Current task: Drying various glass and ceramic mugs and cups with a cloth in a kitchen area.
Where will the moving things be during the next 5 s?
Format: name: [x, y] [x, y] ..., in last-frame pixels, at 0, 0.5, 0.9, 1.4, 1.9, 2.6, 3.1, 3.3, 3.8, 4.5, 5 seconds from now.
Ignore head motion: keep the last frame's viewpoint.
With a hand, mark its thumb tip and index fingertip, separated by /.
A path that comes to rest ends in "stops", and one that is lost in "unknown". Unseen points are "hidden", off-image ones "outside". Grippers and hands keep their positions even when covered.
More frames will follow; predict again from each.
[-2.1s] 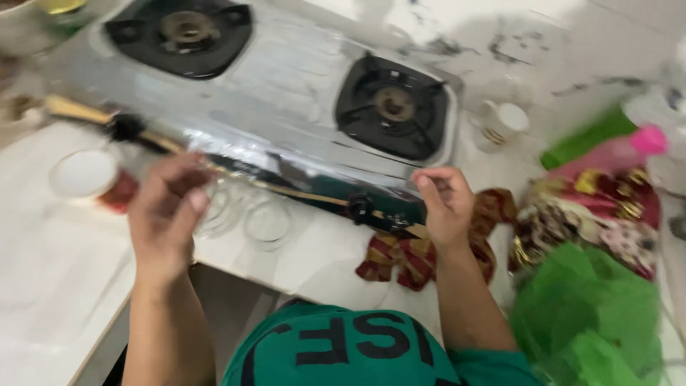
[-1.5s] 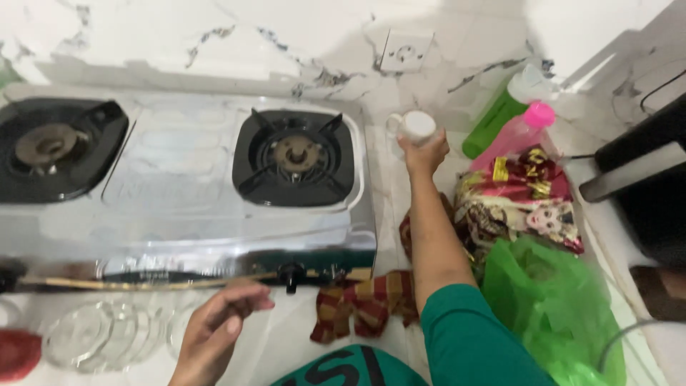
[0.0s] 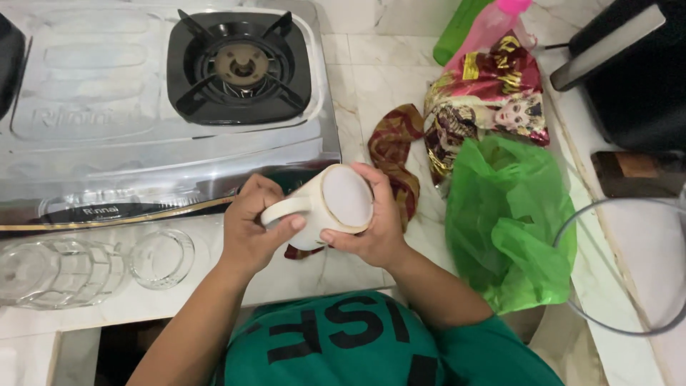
white ceramic mug with red picture: [327, 206] [326, 213] [316, 209] [308, 192] [314, 199] [308, 182] [333, 181] [339, 161] [338, 176] [318, 155] [334, 158]
red and gold checked cloth: [392, 172] [389, 200] [383, 209] [325, 222] [338, 237] [334, 243] [334, 249] [332, 242] [358, 224] [346, 231] [335, 239]
left hand: [302, 225]/[288, 221] [294, 181]/[276, 205] [286, 176]/[268, 198] [292, 163]/[276, 184] [301, 179]/[282, 190] [282, 160]/[266, 178] [294, 151]/[285, 177] [311, 168]/[298, 191] [314, 173]/[303, 197] [271, 149]/[272, 177] [286, 173]/[278, 198]
right hand: [327, 235]/[355, 167] [386, 153]/[380, 131] [380, 159]/[383, 144] [332, 226]/[320, 221] [354, 180]/[350, 168] [351, 189]/[346, 185] [343, 208]/[347, 186] [339, 192]/[360, 150] [384, 145]/[359, 110] [380, 159]/[389, 130] [344, 197]/[387, 138]

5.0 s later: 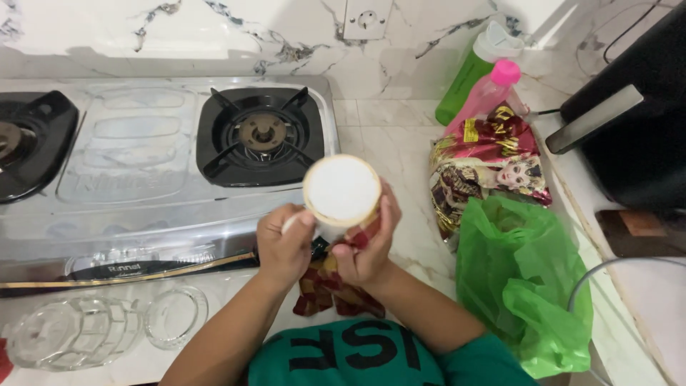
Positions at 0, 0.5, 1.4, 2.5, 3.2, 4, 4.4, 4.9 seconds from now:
white ceramic mug with red picture: [340, 198] [345, 203] [345, 211] [378, 182] [333, 219] [337, 232] [314, 219] [295, 221]
red and gold checked cloth: [341, 273] [347, 266] [356, 265] [361, 273] [348, 277] [339, 303] [345, 277] [337, 281]
left hand: [296, 213]/[288, 236] [318, 223]/[303, 244] [315, 222]/[297, 241] [371, 231]/[348, 166] [337, 237]/[322, 160] [322, 261]/[341, 174] [335, 251]/[280, 167] [293, 239]/[266, 168]
right hand: [349, 234]/[387, 182] [343, 256]/[396, 190] [391, 216]/[397, 145] [380, 217]/[391, 167] [366, 201]/[384, 139] [392, 187]/[365, 160] [380, 174]/[367, 172] [377, 193]/[368, 174]

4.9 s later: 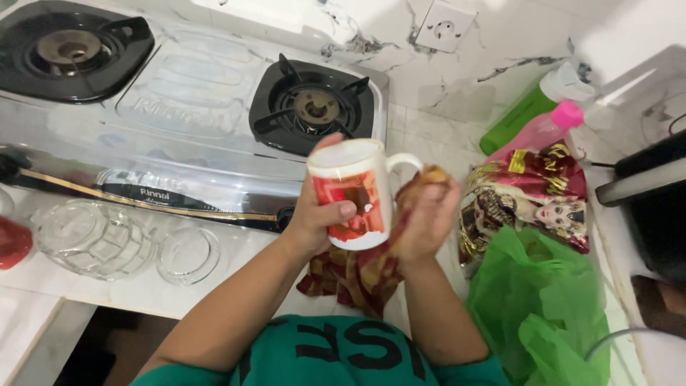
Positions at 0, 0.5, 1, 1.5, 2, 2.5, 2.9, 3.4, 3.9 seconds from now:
white ceramic mug with red picture: [352, 194] [362, 201] [365, 200] [371, 206] [364, 224] [350, 170] [360, 175] [358, 183] [356, 183]
red and gold checked cloth: [373, 263] [368, 271] [388, 263] [382, 274] [379, 279] [397, 252] [355, 285] [346, 280] [348, 283]
left hand: [350, 208]/[335, 139] [339, 195]/[373, 187] [340, 187]/[376, 173] [374, 244]/[362, 145] [375, 257]/[387, 175] [316, 153]/[350, 144] [340, 168]/[358, 149] [351, 178]/[353, 148] [357, 183]/[333, 146]
right hand: [439, 190]/[432, 171] [408, 199]/[411, 190] [434, 206]/[444, 182] [441, 190]/[430, 177] [386, 232]/[383, 217] [492, 195]/[508, 205] [317, 257]/[341, 175] [342, 202]/[339, 177] [332, 225]/[328, 191]

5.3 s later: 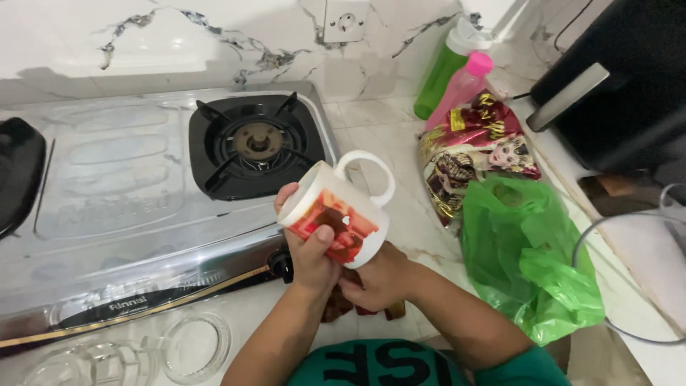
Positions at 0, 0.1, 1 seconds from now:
red and gold checked cloth: [354, 303] [354, 305] [371, 297]
left hand: [324, 230]/[294, 186] [330, 236]/[302, 186] [317, 194]/[306, 162]
right hand: [344, 279]/[319, 246] [339, 270]/[319, 245] [351, 259]/[334, 238]

